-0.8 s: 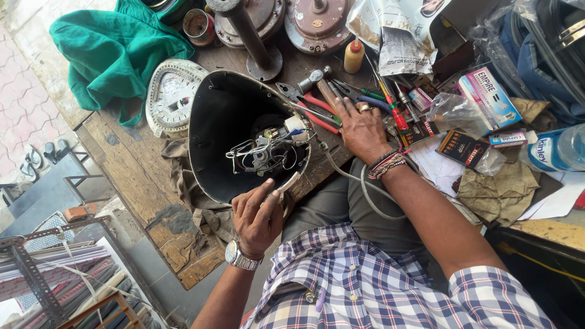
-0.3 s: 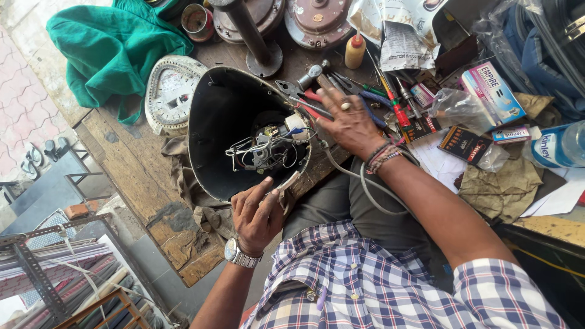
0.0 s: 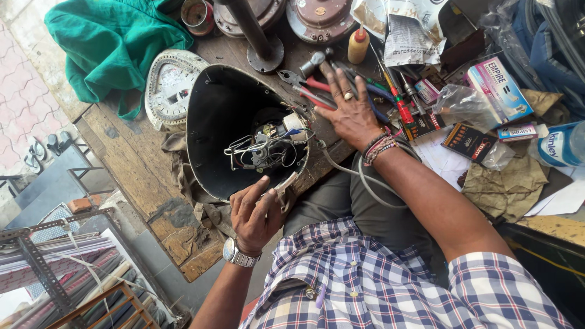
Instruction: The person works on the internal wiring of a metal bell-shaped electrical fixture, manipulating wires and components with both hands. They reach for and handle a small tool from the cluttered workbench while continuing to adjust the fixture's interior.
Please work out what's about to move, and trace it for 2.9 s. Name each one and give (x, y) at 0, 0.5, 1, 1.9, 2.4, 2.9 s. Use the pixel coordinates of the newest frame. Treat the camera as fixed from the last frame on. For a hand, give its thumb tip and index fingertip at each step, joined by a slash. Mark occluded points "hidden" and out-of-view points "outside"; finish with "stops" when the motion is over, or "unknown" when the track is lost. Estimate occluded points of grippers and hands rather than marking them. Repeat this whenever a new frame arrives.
bell-shaped appliance housing with internal wiring and grey cord: (247, 133) (251, 134) (268, 117) (257, 118) (257, 131) (257, 131)
left hand: (274, 195)/(272, 189) (274, 195)/(273, 187) (294, 185)/(293, 170) (306, 191)/(304, 175) (324, 219)/(333, 204) (348, 271)/(347, 253)
right hand: (333, 111)/(318, 107) (321, 125)/(316, 120) (349, 110)/(339, 101) (383, 131)/(380, 122) (459, 186)/(465, 177) (446, 234)/(458, 237)

